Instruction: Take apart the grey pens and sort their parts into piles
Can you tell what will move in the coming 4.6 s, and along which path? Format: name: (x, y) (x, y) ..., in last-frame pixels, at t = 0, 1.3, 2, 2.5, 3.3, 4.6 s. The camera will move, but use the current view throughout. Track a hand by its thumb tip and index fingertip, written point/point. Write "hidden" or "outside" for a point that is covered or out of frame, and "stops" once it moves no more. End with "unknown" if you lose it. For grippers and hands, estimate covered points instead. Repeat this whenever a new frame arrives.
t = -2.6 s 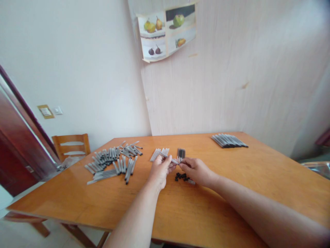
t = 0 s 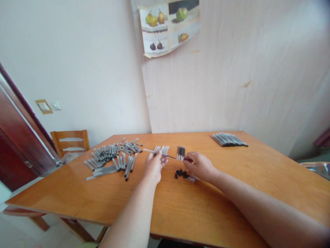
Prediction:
black ink refill: (174, 158) (188, 153) (186, 153) stops
left hand: (163, 151)/(161, 152) (159, 153)/(159, 155) (157, 155)/(155, 154) (154, 157)/(154, 158) (152, 154)/(153, 155) (169, 154)/(164, 148)
right hand: (186, 162)/(186, 165) (192, 155)/(193, 159) (192, 159)/(187, 154) (196, 154)/(195, 151) (199, 152)/(197, 150) (198, 152)/(196, 151)

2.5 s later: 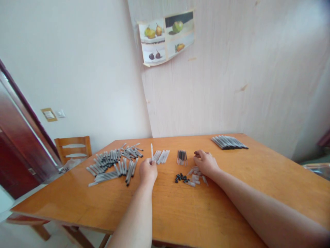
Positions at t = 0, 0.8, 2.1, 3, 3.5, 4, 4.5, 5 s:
left hand: (154, 162)/(154, 163) (153, 159)/(154, 160) (170, 159)/(165, 152) (167, 159)/(166, 152) (170, 159)/(170, 153) (169, 160)/(168, 154) (165, 155)/(162, 151) (158, 163)/(156, 156)
right hand: (196, 158)/(195, 154) (199, 156)/(198, 153) (198, 156)/(196, 155) (198, 156)/(196, 156) (198, 156)/(196, 156) (198, 156)/(196, 156) (199, 155)/(196, 153) (203, 155)/(200, 151)

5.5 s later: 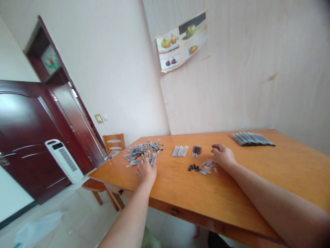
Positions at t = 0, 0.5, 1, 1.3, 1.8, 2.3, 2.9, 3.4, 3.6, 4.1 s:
grey pen barrel: (155, 158) (156, 158) (163, 161) (170, 158) (190, 155) (198, 157) (191, 157) (178, 152) (177, 152) (175, 153)
clear pen cap: hidden hidden (165, 156) (175, 153) (200, 147) (205, 149) (221, 144) (203, 158) (202, 161) hidden
left hand: (154, 164)/(150, 161) (160, 164)/(157, 160) (161, 167)/(159, 168) (168, 163)/(167, 164) (187, 161)/(186, 159) (197, 163)/(197, 164) (189, 159)/(191, 163) (180, 155)/(182, 158) stops
right hand: (214, 150)/(212, 147) (213, 150)/(211, 148) (211, 149)/(209, 148) (207, 148)/(205, 147) (203, 144)/(201, 149) (205, 143)/(204, 151) (221, 138)/(218, 142) (203, 159)/(202, 159) (203, 164)/(202, 163) (197, 161)/(201, 166)

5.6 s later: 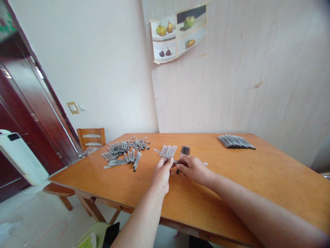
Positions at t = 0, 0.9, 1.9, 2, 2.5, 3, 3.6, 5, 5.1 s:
grey pen barrel: (165, 156) (164, 157) (164, 158) (164, 158) (164, 158) (164, 159) (160, 160) (152, 160) (152, 160)
black pen end plug: (176, 163) (176, 163) (177, 163) (177, 163) (178, 163) (178, 163) (185, 161) hidden hidden
left hand: (173, 158)/(173, 161) (173, 158)/(172, 160) (174, 158)/(173, 160) (173, 158)/(172, 161) (173, 157)/(172, 161) (173, 157)/(172, 161) (167, 156)/(168, 161) (161, 156)/(162, 160) (160, 156)/(161, 159)
right hand: (179, 166)/(180, 169) (180, 166)/(181, 170) (181, 165)/(180, 167) (180, 165)/(180, 166) (181, 166)/(180, 166) (181, 166)/(181, 167) (188, 164)/(188, 165) (189, 160)/(190, 162) (191, 158)/(192, 160)

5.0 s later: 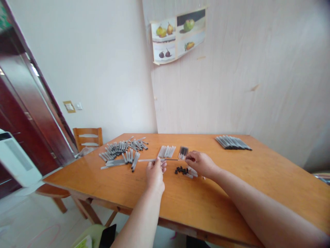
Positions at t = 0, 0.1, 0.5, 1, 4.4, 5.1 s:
grey pen barrel: (151, 161) (150, 160) (153, 158) (159, 155) hidden (160, 153)
black ink refill: (173, 160) (176, 158) (189, 149) (190, 148) (187, 151) (187, 154)
right hand: (188, 160)/(188, 163) (190, 158)/(191, 161) (198, 151)/(199, 156) (196, 151)/(198, 153) (188, 147)/(188, 150) (193, 166)/(191, 166)

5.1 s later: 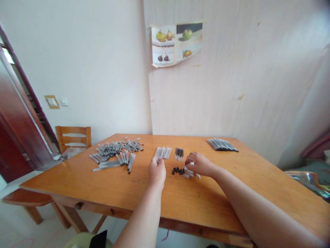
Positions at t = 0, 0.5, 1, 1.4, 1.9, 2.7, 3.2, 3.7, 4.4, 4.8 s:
bunch of grey pens: (123, 161) (123, 161) (123, 161) (123, 161) (123, 161) (122, 161) (126, 164) (129, 167) stops
right hand: (189, 166)/(187, 167) (185, 169)/(183, 170) (188, 160)/(186, 162) (190, 158)/(188, 160) (190, 158)/(188, 160) (187, 160)/(186, 162) (187, 160)/(186, 161) stops

